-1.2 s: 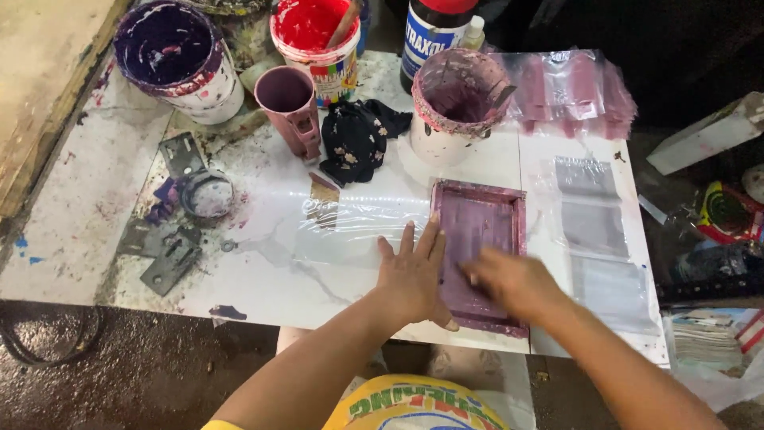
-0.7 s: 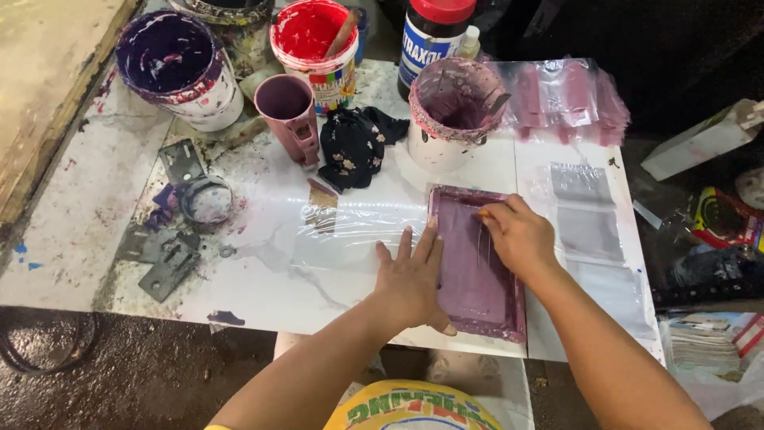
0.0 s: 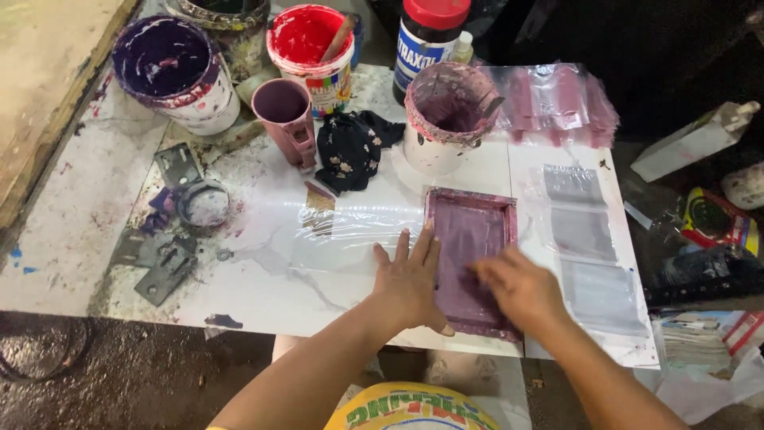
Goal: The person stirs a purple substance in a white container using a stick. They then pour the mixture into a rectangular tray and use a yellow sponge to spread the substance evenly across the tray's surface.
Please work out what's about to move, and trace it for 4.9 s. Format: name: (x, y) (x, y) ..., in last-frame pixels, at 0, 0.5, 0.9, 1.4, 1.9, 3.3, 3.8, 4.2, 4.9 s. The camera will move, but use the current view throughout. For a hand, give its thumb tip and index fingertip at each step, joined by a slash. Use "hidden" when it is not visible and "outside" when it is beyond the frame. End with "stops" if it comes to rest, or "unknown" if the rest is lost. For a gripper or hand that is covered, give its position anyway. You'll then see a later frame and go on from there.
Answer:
yellow sponge: (476, 272) (473, 212) (469, 206) (475, 275) (487, 234) (479, 220) (472, 215) (465, 206) (468, 306)
right hand: (484, 277)/(480, 272) (474, 219)/(471, 216) (470, 212)/(469, 211) (483, 276)/(477, 275) (489, 240)/(491, 239) (480, 226)/(480, 222) (474, 221)/(472, 219) (468, 211)/(465, 208) (472, 317)/(465, 303)

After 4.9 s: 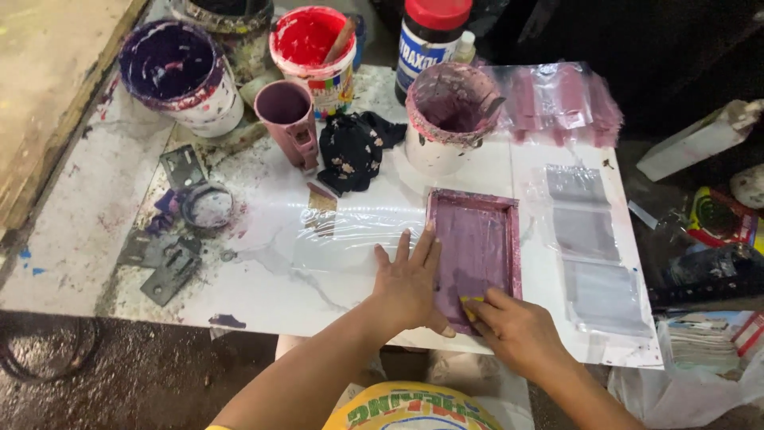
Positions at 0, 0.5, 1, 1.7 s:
yellow sponge: (470, 307) (485, 219) (481, 257) (471, 313)
right hand: (474, 317)/(467, 303) (487, 226)/(486, 223) (484, 259)/(485, 255) (472, 332)/(468, 310)

